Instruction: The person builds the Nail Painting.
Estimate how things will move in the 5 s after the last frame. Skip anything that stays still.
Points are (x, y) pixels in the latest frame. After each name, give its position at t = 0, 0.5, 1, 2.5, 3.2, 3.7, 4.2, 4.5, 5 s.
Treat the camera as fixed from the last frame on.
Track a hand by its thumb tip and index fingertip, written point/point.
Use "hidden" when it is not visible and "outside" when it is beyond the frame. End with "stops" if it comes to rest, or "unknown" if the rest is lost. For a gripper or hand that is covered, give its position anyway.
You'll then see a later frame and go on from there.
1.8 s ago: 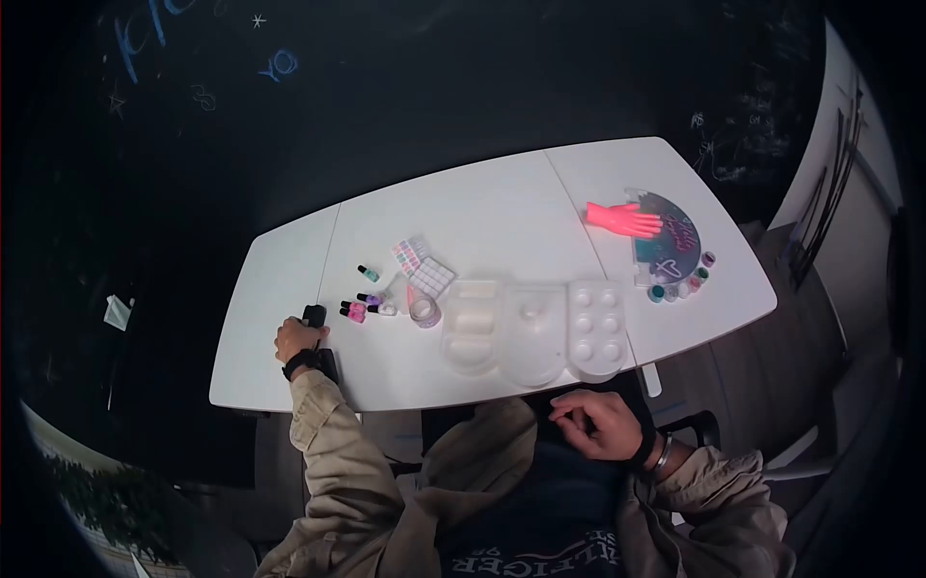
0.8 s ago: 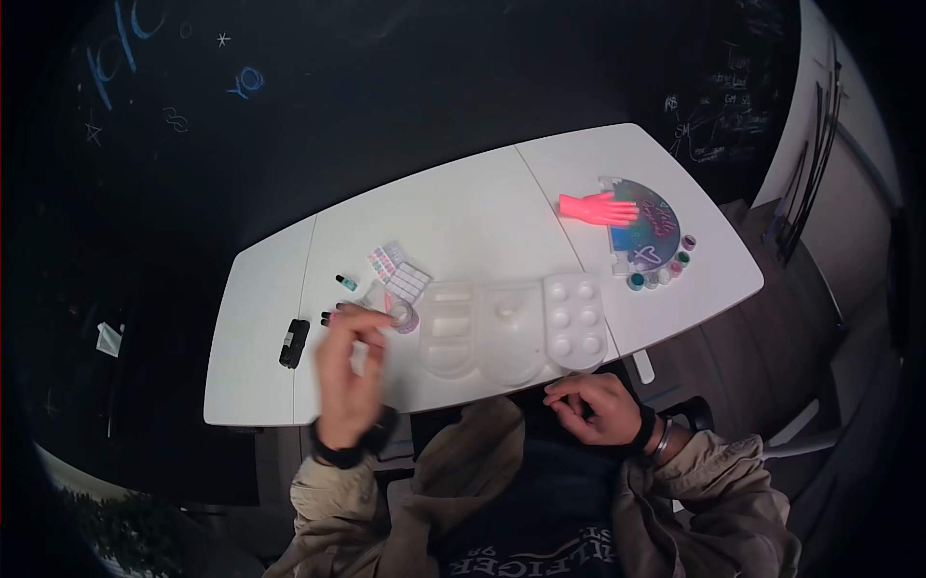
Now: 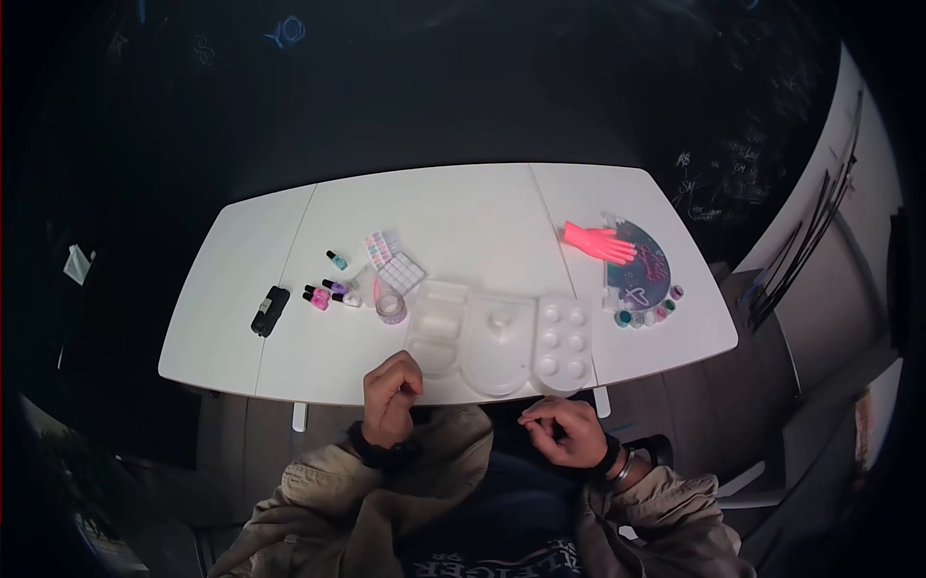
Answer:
pink practice hand: (598, 243) (598, 243) (598, 243) (497, 301) (489, 326) (488, 330) (500, 331) stops
holographic semicircular backdrop: (641, 267) (641, 267) (641, 267) (641, 267) (641, 267) (641, 267) (641, 267) (633, 264) (606, 232)
left hand: (406, 394)/(411, 391) (398, 388)/(401, 387) (395, 382)/(398, 383) (419, 358)/(416, 336) (428, 361)/(427, 341) (430, 366)/(429, 348) (423, 357)/(424, 344) (419, 354)/(422, 342) (396, 298)/(395, 281)
right hand: (528, 426)/(524, 415) (535, 415)/(532, 410) (625, 258)/(625, 241) (504, 331)/(508, 299) (466, 365)/(493, 315) (495, 330)/(508, 298) (599, 316)/(614, 292) (600, 310)/(612, 299) (656, 246)/(657, 236)

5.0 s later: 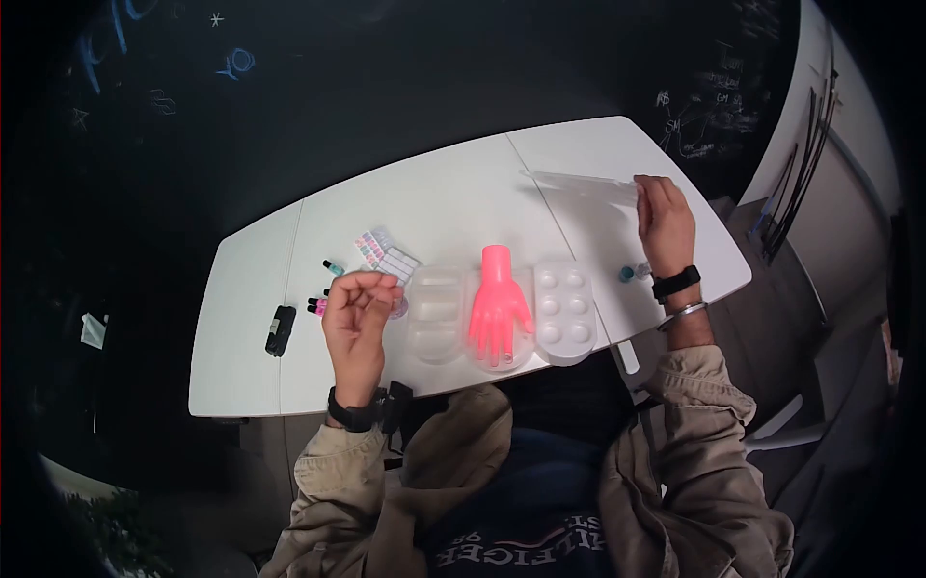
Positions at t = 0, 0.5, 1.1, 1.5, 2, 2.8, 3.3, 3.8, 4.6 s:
holographic semicircular backdrop: (590, 185) (542, 156) (454, 187) (498, 195) (526, 190) (507, 221) (503, 240) (499, 244) (494, 247)
white plastic organizer tray: (501, 312) (501, 312) (501, 312) (501, 312) (501, 312) (505, 317) (499, 322) (495, 326) (494, 331)
left hand: (382, 293)/(378, 277) (433, 239)/(460, 232) (397, 235)/(368, 204) (446, 248)/(413, 209) (423, 258)/(397, 226) (432, 279)/(416, 234) (432, 275)/(431, 242) (440, 249)/(446, 214) (438, 249)/(437, 231)
right hand: (641, 189)/(641, 179) (650, 231)/(645, 226) (598, 275)/(596, 245) (606, 218)/(606, 173) (601, 202)/(598, 173) (575, 222)/(559, 185) (571, 251)/(542, 216) (568, 263)/(538, 225) (569, 268)/(536, 230)

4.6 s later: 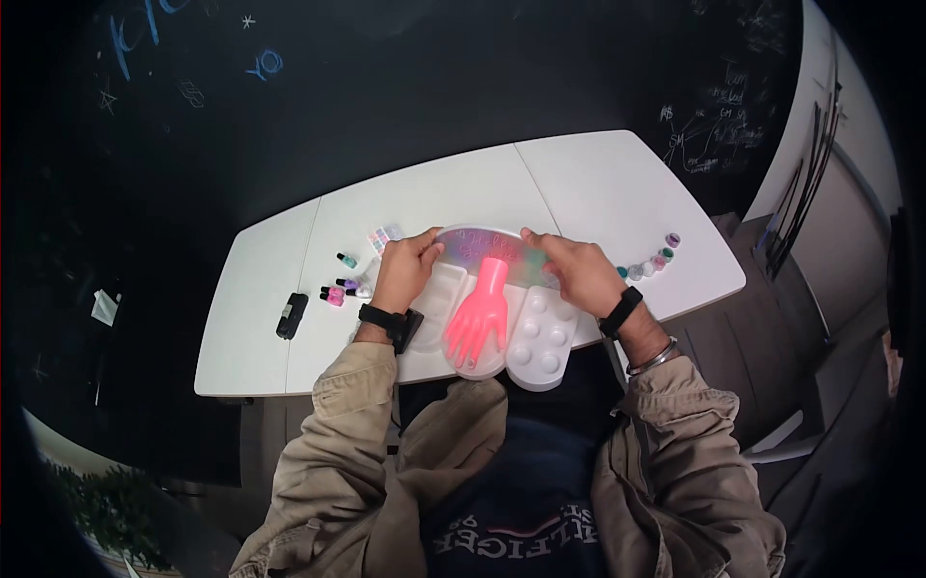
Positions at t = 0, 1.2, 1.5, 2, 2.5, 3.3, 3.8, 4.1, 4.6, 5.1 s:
holographic semicircular backdrop: (489, 247) (501, 247) (490, 236) (481, 226) stops
white plastic organizer tray: (485, 321) (510, 318) (500, 307) (491, 297) stops
teal glitter pot: (622, 272) (622, 272) (622, 272) (618, 273) (609, 265) (534, 277) (531, 259) (529, 260) (528, 281) (528, 279)
left hand: (439, 246)/(439, 230) (431, 287)/(426, 266) (422, 274)/(416, 270) (404, 283)/(398, 264) (420, 316)/(416, 298) (419, 313)/(417, 300) (433, 318)/(432, 310) stops
right hand: (554, 268)/(525, 232) (600, 241)/(597, 226) (614, 260)/(615, 249) (621, 280)/(626, 266) (613, 270)/(613, 259) (547, 283)/(541, 274) (547, 268)/(542, 263) (545, 272)/(538, 265) (547, 282)/(539, 281) (556, 277)/(544, 274)

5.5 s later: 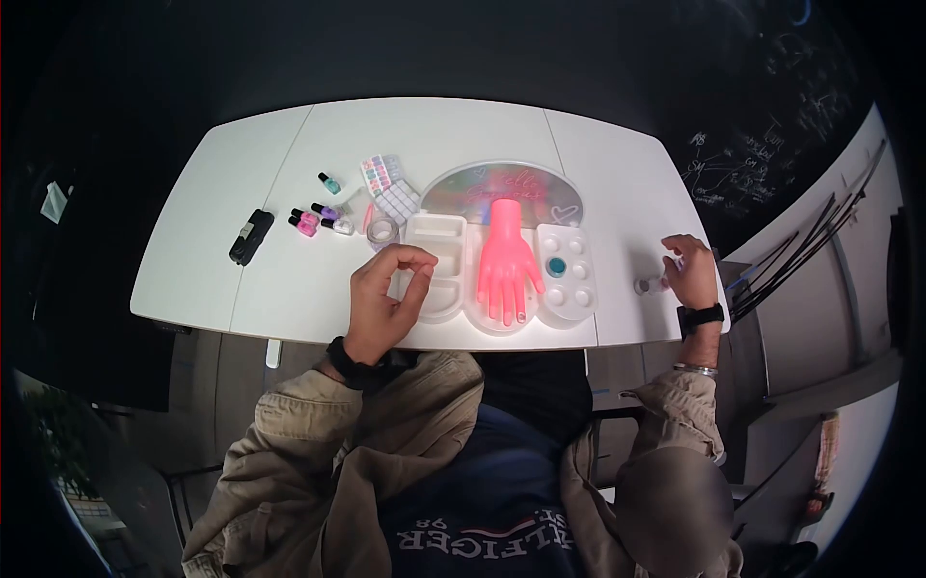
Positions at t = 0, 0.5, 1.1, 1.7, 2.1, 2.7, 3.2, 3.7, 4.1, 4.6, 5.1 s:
green glitter pot: (673, 277) (674, 277) (652, 256) (583, 268) stops
purple glitter pot: (680, 264) (680, 264) (680, 264) (680, 264) (680, 264) (680, 264) (679, 270) (665, 237) (583, 243) (554, 242) (553, 241)
left hand: (427, 267)/(427, 259) (444, 263)/(443, 255) stops
right hand: (669, 261)/(666, 244) (669, 286)/(675, 274) (653, 267)/(655, 255) (589, 280)/(587, 268) (594, 277)/(593, 266) (682, 266)/(683, 257) (679, 275)/(684, 268) (664, 243)/(670, 239) (590, 257)/(588, 245) (561, 247)/(562, 241) (589, 251)/(584, 242)

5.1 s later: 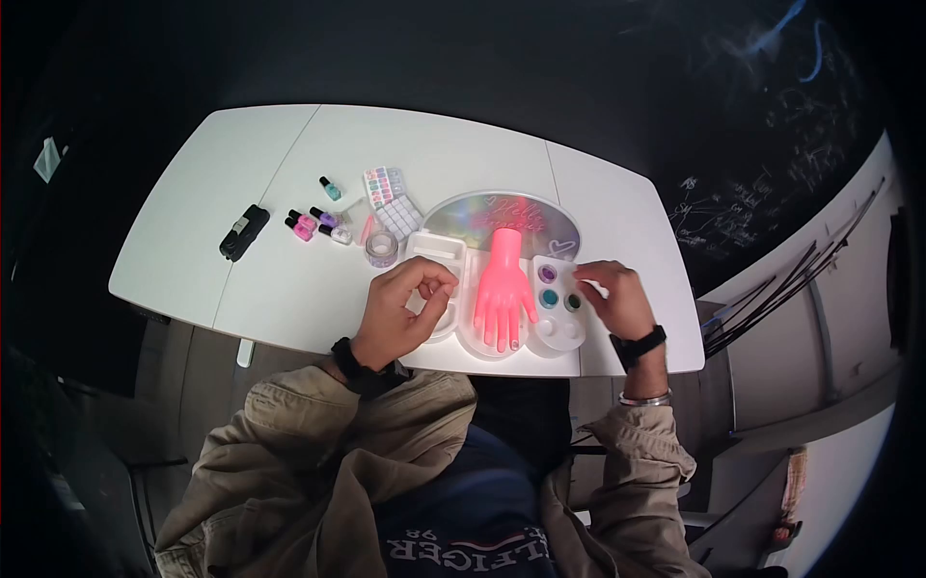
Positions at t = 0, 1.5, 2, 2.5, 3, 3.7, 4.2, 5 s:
pink glitter pot: hidden (610, 280) (572, 276) stops
silver glitter pot: hidden hidden hidden hidden (627, 321) (565, 322) (547, 326) (549, 323)
right hand: (582, 286)/(579, 277) (612, 289)/(615, 282) (581, 294)/(576, 281) (592, 299)/(575, 279) (627, 329)/(628, 311) (566, 330)/(569, 316) (549, 335)/(553, 324) (634, 326)/(639, 312)

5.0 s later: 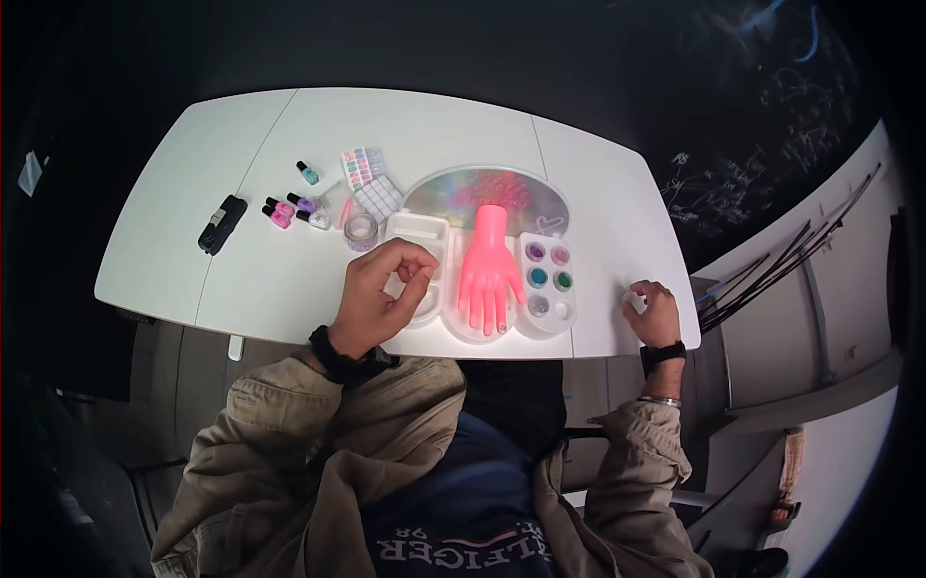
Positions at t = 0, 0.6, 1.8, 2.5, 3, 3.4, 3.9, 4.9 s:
white glitter pot: (637, 301) (584, 302) (566, 305) stops
pack of colorful press-on nails: (360, 166) (360, 166) (360, 166) (360, 166) (360, 166) (364, 170) (365, 162) (441, 208)
left hand: (427, 271)/(429, 264) (425, 271)/(425, 262) (434, 284)/(437, 270) (407, 228)/(413, 213) (362, 154)/(350, 132) (382, 172)/(348, 147) (376, 157)/(348, 131) (445, 233)/(428, 197)
right hand: (627, 305)/(633, 290) (584, 310)/(587, 297) (587, 346)/(591, 337) (546, 396)/(553, 392) (543, 396)/(550, 392) (538, 389)/(545, 385) stops

